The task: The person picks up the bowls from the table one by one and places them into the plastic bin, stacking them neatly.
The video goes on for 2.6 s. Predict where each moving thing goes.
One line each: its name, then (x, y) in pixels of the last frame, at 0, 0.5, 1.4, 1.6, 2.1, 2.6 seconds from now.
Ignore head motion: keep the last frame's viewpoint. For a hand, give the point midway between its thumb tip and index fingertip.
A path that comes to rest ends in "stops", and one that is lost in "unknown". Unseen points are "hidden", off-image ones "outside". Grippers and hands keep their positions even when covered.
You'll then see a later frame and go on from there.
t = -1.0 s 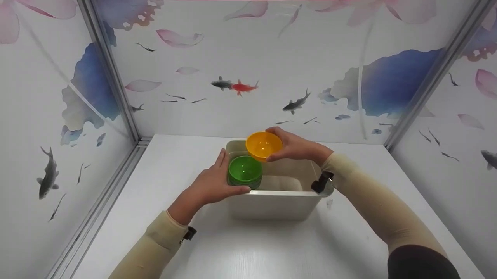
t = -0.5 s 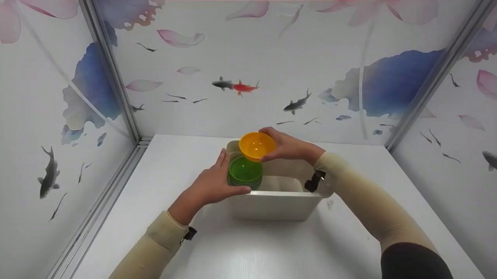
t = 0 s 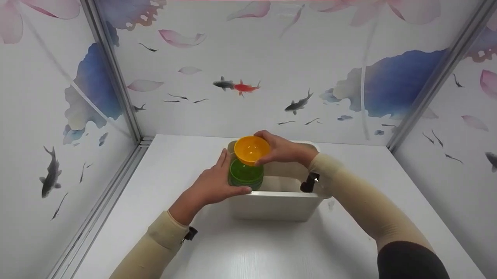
orange plastic bowl: (252, 150) (249, 154) (246, 163) stops
right hand: (257, 152) (254, 156) (249, 162) (248, 163) (248, 166) (250, 170)

